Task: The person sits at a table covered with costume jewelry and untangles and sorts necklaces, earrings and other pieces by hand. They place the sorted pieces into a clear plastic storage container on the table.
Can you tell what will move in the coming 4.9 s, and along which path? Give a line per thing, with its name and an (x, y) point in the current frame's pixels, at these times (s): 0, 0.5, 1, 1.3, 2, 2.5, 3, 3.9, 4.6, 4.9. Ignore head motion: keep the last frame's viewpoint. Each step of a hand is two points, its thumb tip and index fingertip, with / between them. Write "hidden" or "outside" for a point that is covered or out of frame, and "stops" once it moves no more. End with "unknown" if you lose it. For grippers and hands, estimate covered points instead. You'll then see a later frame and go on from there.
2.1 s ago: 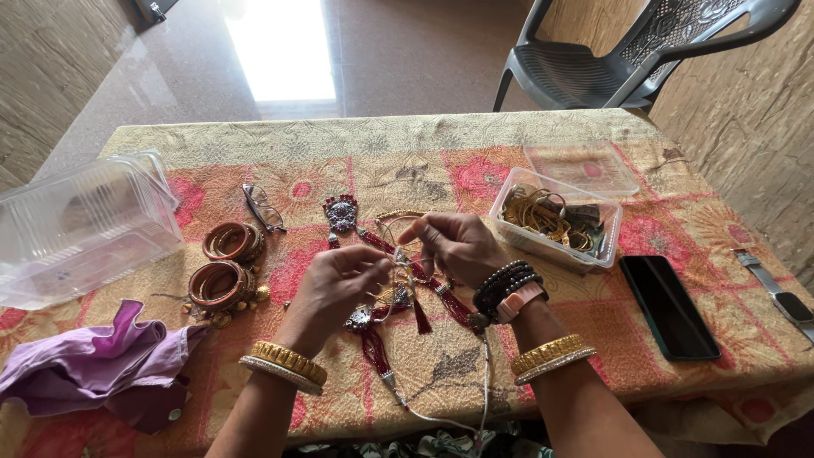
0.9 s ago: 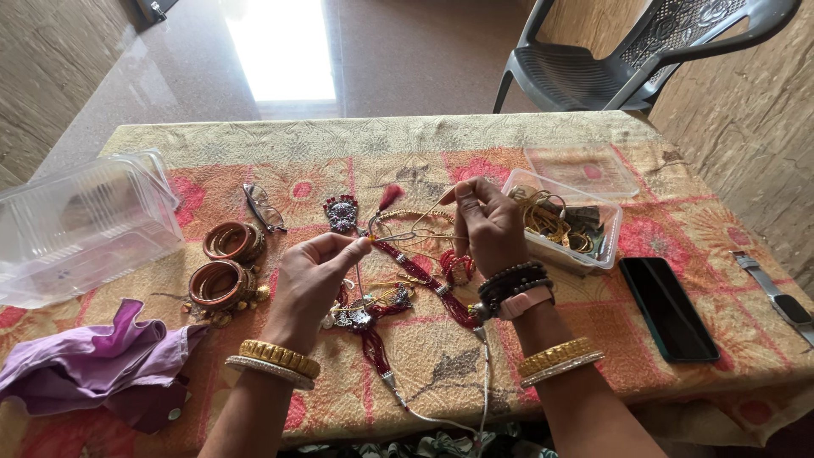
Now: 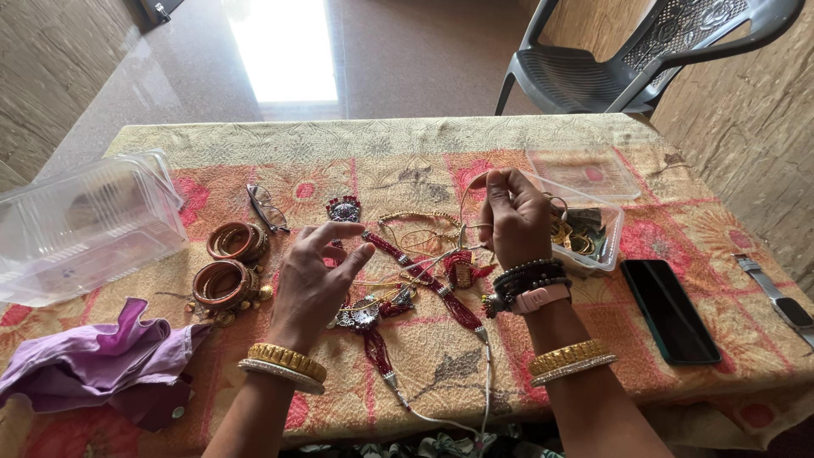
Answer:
red choker with round silver pendant and white cord: (364, 313) (394, 304) (364, 312) stops
left hand: (372, 252)/(361, 237) (404, 279)/(400, 269) (336, 222)/(339, 234) (342, 227)/(349, 225) (335, 242)/(337, 234) (357, 274)/(388, 255) (381, 268)/(401, 288) (359, 241)/(355, 262) (406, 259)/(401, 226) (410, 259)/(418, 265)
right hand: (492, 172)/(474, 188) (503, 168)/(483, 184) (534, 158)/(511, 172) (529, 160)/(506, 174) (539, 158)/(517, 174) (522, 163)/(501, 177) (550, 162)/(527, 175) (578, 160)/(553, 170) (517, 165)/(499, 175) (501, 168)/(486, 185)

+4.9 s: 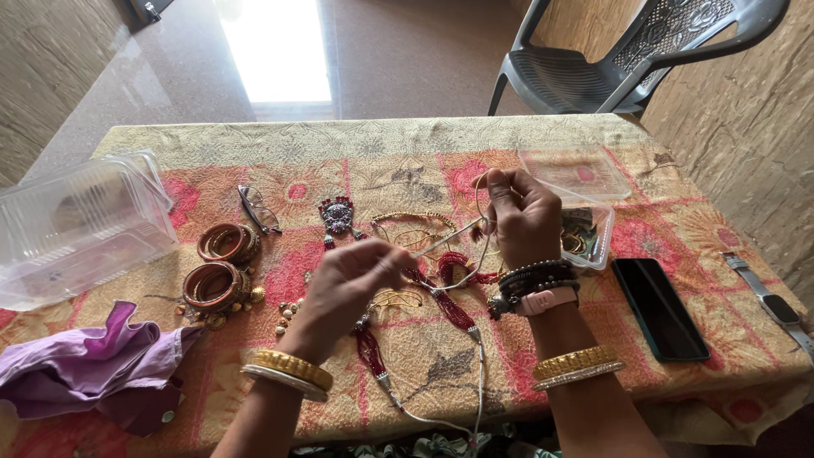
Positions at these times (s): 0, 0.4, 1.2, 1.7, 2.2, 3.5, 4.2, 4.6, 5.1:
red bead necklace with gold pendant: (455, 270) (457, 272) (455, 272) (453, 280) (454, 306) (461, 268) (444, 291) (435, 305) (457, 266)
left hand: (402, 261)/(411, 266) (286, 228)/(301, 231) (296, 237)/(288, 222) (414, 268)/(422, 240) (390, 249)/(397, 250) (364, 278)/(367, 269) (354, 253)/(358, 257) (352, 252)/(349, 253) (330, 221)/(340, 223)
right hand: (492, 169)/(478, 186) (494, 172)/(482, 187) (472, 184)/(460, 198) (436, 212)/(422, 220) (420, 241)/(408, 252) (385, 249)/(376, 266) (397, 234)/(388, 242) (384, 243)/(377, 241) (383, 294)/(380, 297)

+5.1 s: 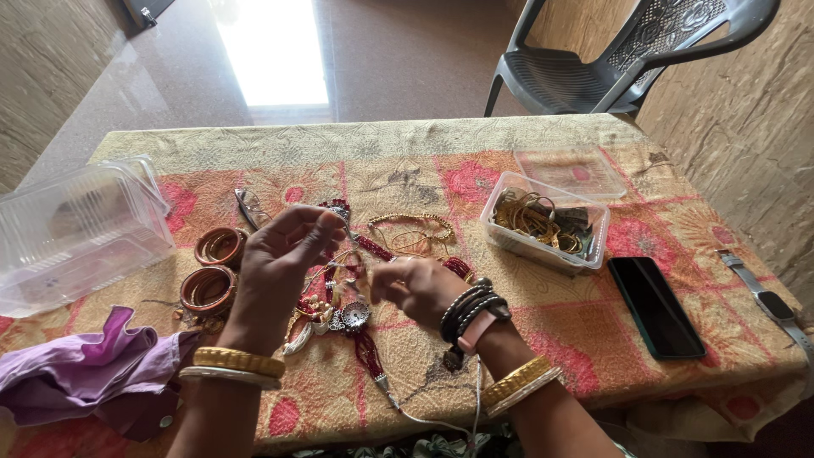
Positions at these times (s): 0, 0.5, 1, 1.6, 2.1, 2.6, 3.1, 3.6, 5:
red bead necklace with gold pendant: (455, 268) (455, 268) (455, 268) (413, 302) (429, 299) (429, 298) (427, 296) (413, 286) (390, 266)
red choker with round silver pendant and white cord: (354, 316) (354, 314) (353, 315) (304, 290) (353, 317) (372, 313) stops
left hand: (329, 223)/(338, 225) (307, 211)/(317, 205) (301, 215)/(311, 219) (402, 282)/(400, 275) (348, 249)/(342, 236) (397, 280)/(396, 277) (412, 333)/(417, 326) (409, 301)/(413, 290) (342, 256)/(342, 246)
right hand: (381, 295)/(378, 298) (388, 321)/(384, 321) (389, 286)/(395, 293) (367, 264)/(359, 253) (423, 267)/(429, 252) (449, 294)/(438, 294) (443, 294)/(437, 295) (419, 267)/(417, 265) (407, 252)/(396, 259)

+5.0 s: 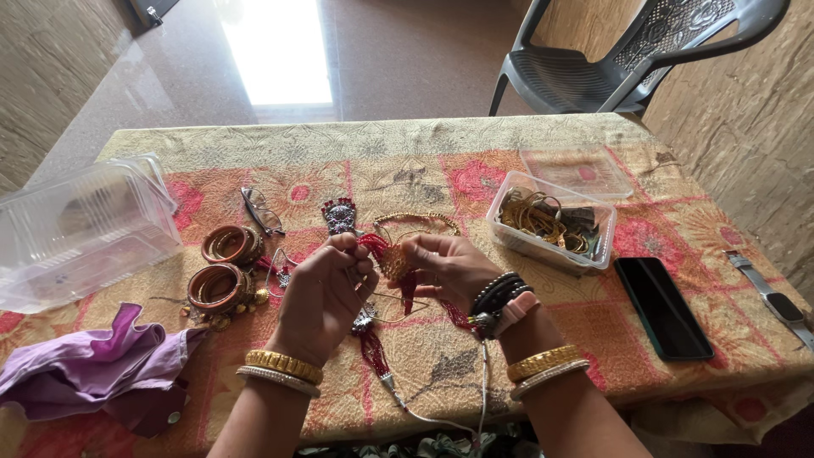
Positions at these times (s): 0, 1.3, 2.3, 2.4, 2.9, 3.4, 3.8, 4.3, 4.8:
red bead necklace with gold pendant: (394, 263) (368, 264) (386, 272) (393, 253) (522, 202) (569, 193) (561, 206) (520, 224) (510, 225)
small clear plastic jewelry container: (552, 223) (552, 223) (552, 223) (552, 223) (552, 223) (552, 223) (559, 229) (515, 230) (554, 227)
left hand: (347, 253)/(347, 243) (357, 249)/(361, 255) (369, 249)/(392, 252) (387, 254)/(407, 265) (401, 261)/(409, 270) (514, 169)/(515, 156) (527, 201)/(522, 197) (467, 235)/(457, 241) (495, 229)/(492, 226)
right hand: (411, 249)/(400, 257) (391, 253)/(379, 239) (383, 267)/(382, 254) (396, 257)/(395, 245) (522, 206)/(522, 199) (572, 199)/(572, 187) (561, 207)/(566, 188) (517, 232)/(504, 219) (509, 228)/(506, 216)

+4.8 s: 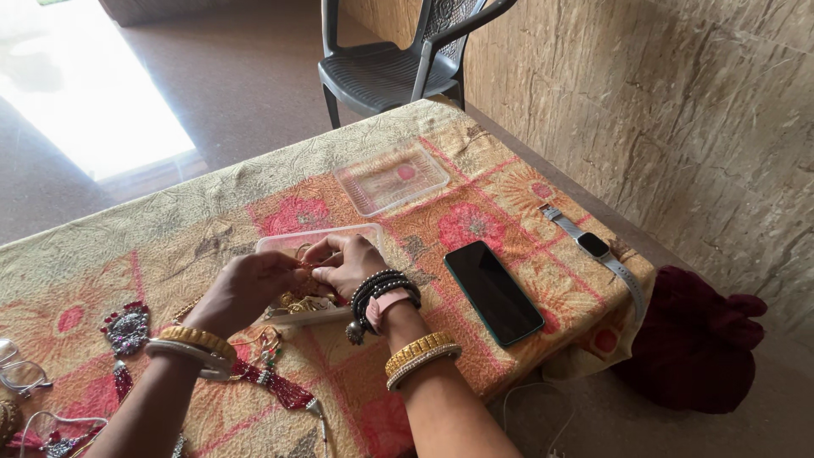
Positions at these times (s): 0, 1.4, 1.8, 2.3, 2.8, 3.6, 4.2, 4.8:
red bead necklace with gold pendant: (303, 274) (315, 277) (316, 276) (315, 276) (316, 276) (325, 273) stops
red choker with round silver pendant and white cord: (66, 444) (66, 444) (66, 444) (66, 444) (66, 444) (66, 444) (66, 444) outside
left hand: (298, 279)/(301, 273) (316, 229)/(316, 228) (294, 244)/(292, 227) (278, 264)/(287, 261) (292, 266)/(304, 255) (198, 340)/(212, 293) (164, 449)/(185, 431) (176, 455)/(160, 445)
right hand: (313, 272)/(309, 259) (307, 260)/(323, 201) (323, 266)/(320, 247) (337, 258)/(333, 244) (332, 278)/(338, 257) (240, 350)/(236, 322) (218, 419)/(186, 415) (243, 374)/(216, 376)

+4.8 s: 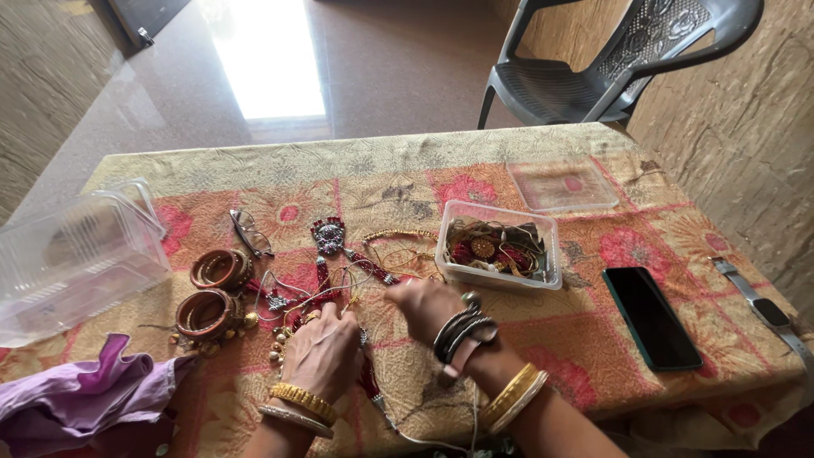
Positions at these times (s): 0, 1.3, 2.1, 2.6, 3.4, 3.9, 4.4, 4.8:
red choker with round silver pendant and white cord: (356, 333) (387, 231) (386, 281) (329, 320) (329, 326) (326, 319) (344, 319) (287, 309)
gold and white pearl necklace: (285, 341) (357, 309) (343, 321) (364, 292) (352, 322) (359, 309) (359, 319) (362, 327)
left hand: (354, 344)/(344, 332) (369, 327)/(361, 300) (340, 273)/(347, 280) (319, 264)/(334, 278) (310, 259)/(322, 268) (263, 242)/(258, 269) (328, 316)/(312, 309) (348, 308)/(342, 309)
right hand: (411, 302)/(388, 296) (402, 240)/(400, 235) (406, 283)/(409, 274) (378, 283)/(359, 263) (366, 304)/(358, 305) (377, 283)/(382, 288) (378, 287)/(373, 288) (394, 329)/(380, 333)

